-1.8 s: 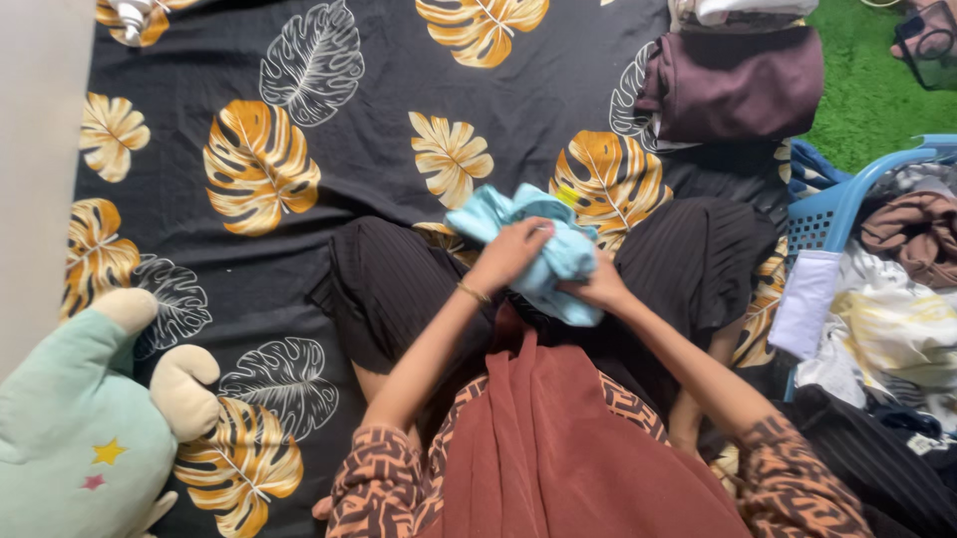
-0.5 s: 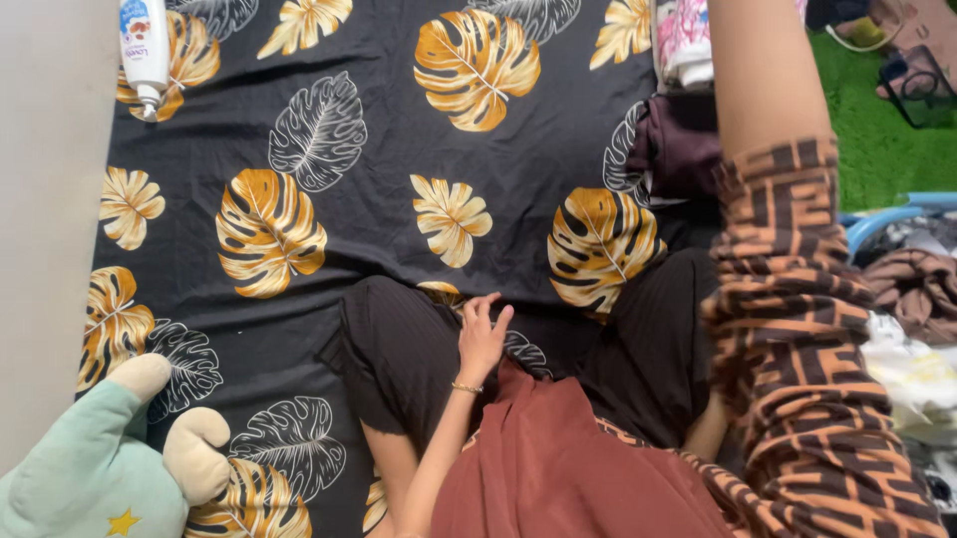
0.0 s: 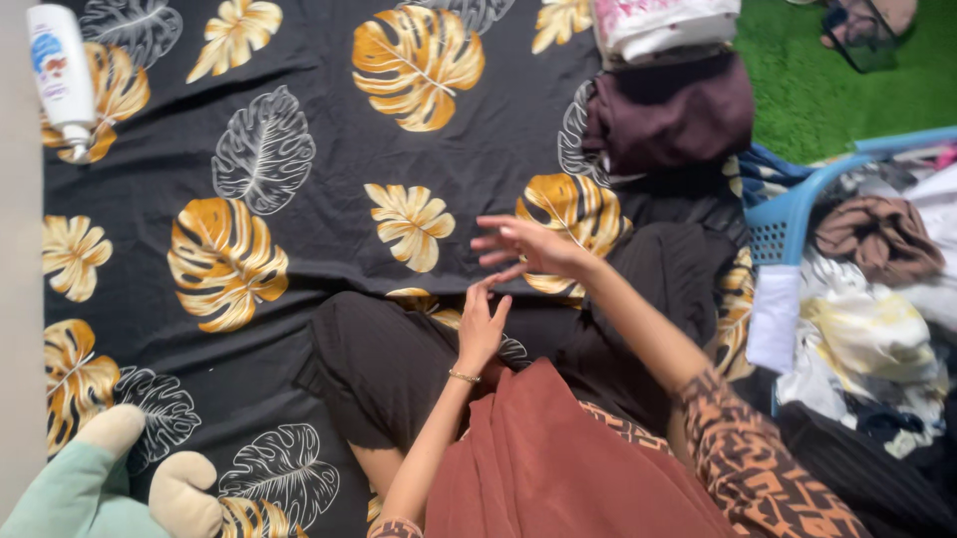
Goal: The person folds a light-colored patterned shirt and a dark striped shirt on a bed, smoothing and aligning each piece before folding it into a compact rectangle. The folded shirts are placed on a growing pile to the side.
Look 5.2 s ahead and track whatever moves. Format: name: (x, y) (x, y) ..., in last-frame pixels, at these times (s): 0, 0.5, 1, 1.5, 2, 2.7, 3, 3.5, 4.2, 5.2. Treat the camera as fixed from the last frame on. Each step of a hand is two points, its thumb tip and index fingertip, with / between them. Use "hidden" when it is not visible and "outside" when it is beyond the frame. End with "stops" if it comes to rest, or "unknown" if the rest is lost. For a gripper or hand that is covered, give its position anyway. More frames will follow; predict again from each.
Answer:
white and yellow patterned shirt: (864, 332) (864, 332) (894, 340) (608, 218) (421, 182) (443, 210) (522, 239) (469, 178) (457, 190) (482, 180)
left hand: (508, 297)/(494, 278) (670, 322)/(684, 302) (681, 334)/(694, 309) (559, 250)/(555, 224) (433, 247)/(413, 230) (451, 241)/(396, 245) (428, 261)/(416, 256) (494, 303)/(500, 301) (355, 250)/(371, 248) (436, 276)/(419, 272)
right hand: (511, 232)/(488, 223) (749, 321)/(773, 297) (905, 353)/(913, 356) (623, 367)/(620, 354) (596, 318)/(590, 299) (550, 266)/(553, 257) (663, 225)/(649, 213) (494, 101)/(505, 60) (554, 189)/(538, 158) (546, 266)/(560, 257)

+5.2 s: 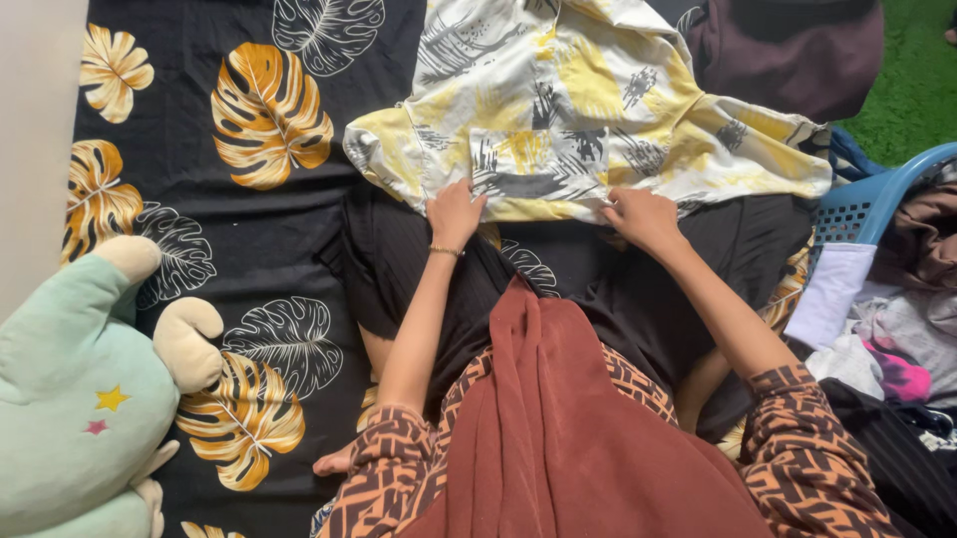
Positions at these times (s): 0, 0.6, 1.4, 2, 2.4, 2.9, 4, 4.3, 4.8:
white and yellow patterned shirt: (553, 108) (543, 83) (539, 62) (552, 63) (560, 75) (554, 84) (545, 90) (550, 58) (516, 104)
left hand: (486, 194)/(468, 187) (562, 196)/(558, 155) (553, 205)/(550, 168) (555, 202)/(553, 164) (602, 237)/(627, 206) (647, 250)/(658, 243) (660, 248)/(706, 198) (655, 247)/(690, 199) (510, 252)/(501, 243)
right hand: (602, 209)/(618, 203) (583, 145)/(571, 140) outside (740, 142)/(790, 115) (789, 173)/(819, 184) (824, 171)/(873, 145) outside outside outside

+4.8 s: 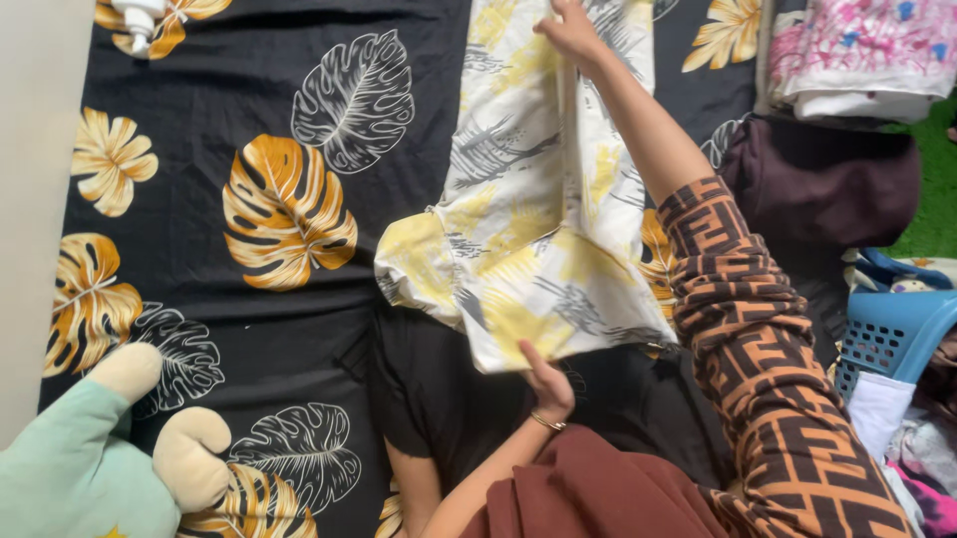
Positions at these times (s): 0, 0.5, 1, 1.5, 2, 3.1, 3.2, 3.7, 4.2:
white and yellow patterned shirt: (541, 187) (523, 186) (543, 189) (537, 186) (546, 200) (527, 192) (524, 184) (539, 228) (539, 196)
left hand: (534, 348)/(520, 329) (545, 324)/(548, 331) (524, 310)/(527, 314) (544, 308)/(546, 306) (620, 373)/(624, 361) (621, 349)/(627, 313) (620, 348)/(625, 309) (605, 380)/(588, 337) (579, 384)/(572, 377)
right hand: (537, 26)/outside (622, 168)/(626, 134) (637, 329)/(653, 299) (641, 220)/(653, 215) (616, 243)/(599, 224) (515, 163)/(500, 136) (485, 233)/(470, 211) (449, 361)/(442, 332) (616, 288)/(611, 275)

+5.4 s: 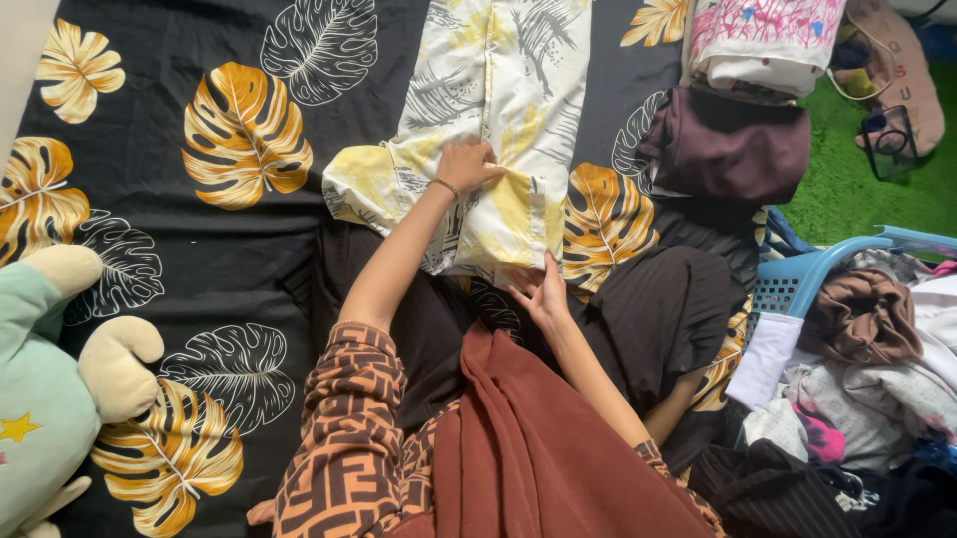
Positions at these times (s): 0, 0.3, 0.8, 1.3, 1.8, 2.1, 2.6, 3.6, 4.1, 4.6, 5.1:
white and yellow patterned shirt: (490, 127) (491, 134) (494, 122) (489, 112) (489, 123) (482, 113) (492, 121) (535, 131) (543, 129) (545, 146) (548, 161)
left hand: (503, 174)/(490, 163) (523, 230)/(519, 186) (548, 268)/(555, 235) (541, 270)/(550, 236) (539, 267)/(547, 229) (535, 254)/(543, 216) (366, 210)/(332, 207) (593, 303)/(622, 287) (517, 306)/(536, 255) (520, 278)/(550, 242) (526, 287)/(558, 265)
right hand: (549, 255)/(533, 262) (562, 256)/(577, 237) (528, 216)/(501, 187) (517, 32)/(503, 3) (516, 32)/(505, 2) (477, 65)/(462, 43) (460, 13)/(452, 1) (574, 28)/(579, 19) (548, 267)/(580, 234) (653, 215)/(649, 209) (651, 224)/(652, 226)

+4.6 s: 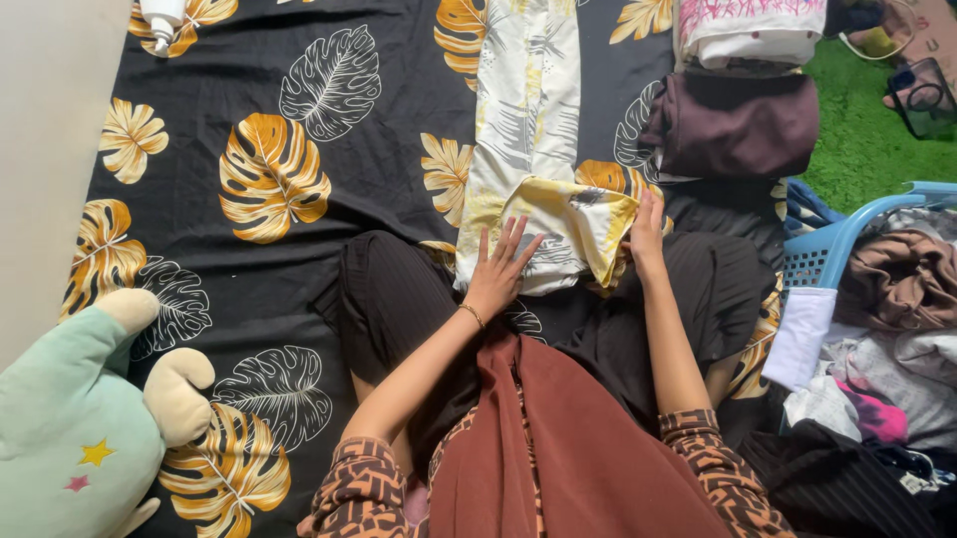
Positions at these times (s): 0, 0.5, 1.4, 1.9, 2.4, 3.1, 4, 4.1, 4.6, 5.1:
left hand: (518, 275)/(540, 236) (525, 283)/(552, 257) (567, 271)/(581, 236) (601, 269)/(588, 229) (493, 257)/(494, 262) (538, 267)/(505, 255) (454, 240)/(493, 218) (452, 244)/(489, 235) (474, 294)/(468, 274) (485, 294)/(477, 271)
right hand: (643, 198)/(640, 193) (645, 208)/(648, 211) (644, 189)/(655, 202) (615, 187)/(626, 180) (524, 178)/(529, 161) (532, 181)/(541, 172) (571, 218)/(537, 197) (583, 237)/(545, 224) (506, 282)/(490, 248) (671, 206)/(670, 177)

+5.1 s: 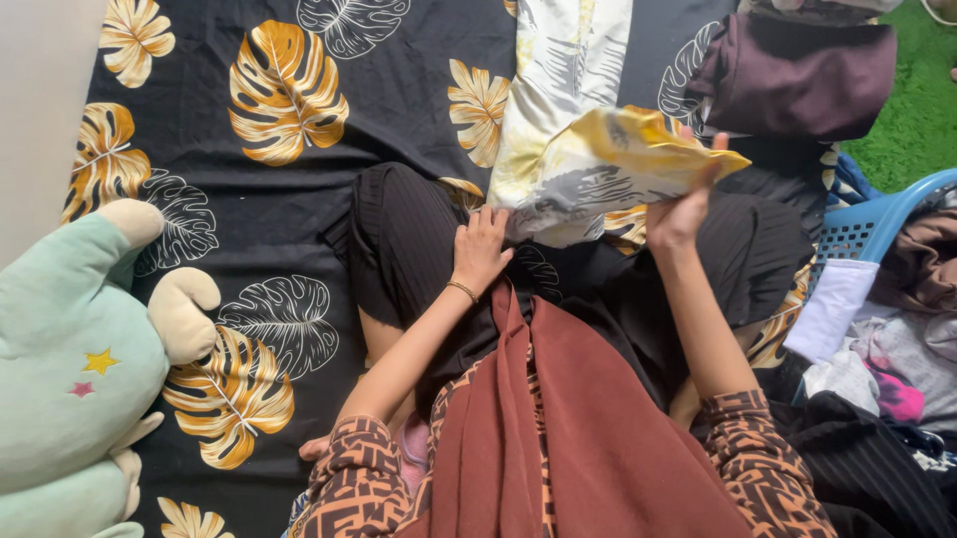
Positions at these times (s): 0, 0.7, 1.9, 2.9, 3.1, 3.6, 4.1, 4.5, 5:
left hand: (506, 249)/(501, 223) (554, 225)/(556, 197) (586, 246)/(599, 209) (530, 192)/(534, 204) (536, 208)/(539, 218) (597, 258)/(606, 218) (492, 168)/(531, 162) (504, 197)/(528, 187) (539, 218)/(558, 190)
right hand: (718, 168)/(720, 137) (675, 199)/(732, 190) (673, 168)/(689, 168) (575, 120)/(573, 106) (596, 101)/(585, 104) (607, 116)/(611, 106) (613, 196)/(580, 180) (609, 206)/(579, 197) (580, 126)/(558, 102)

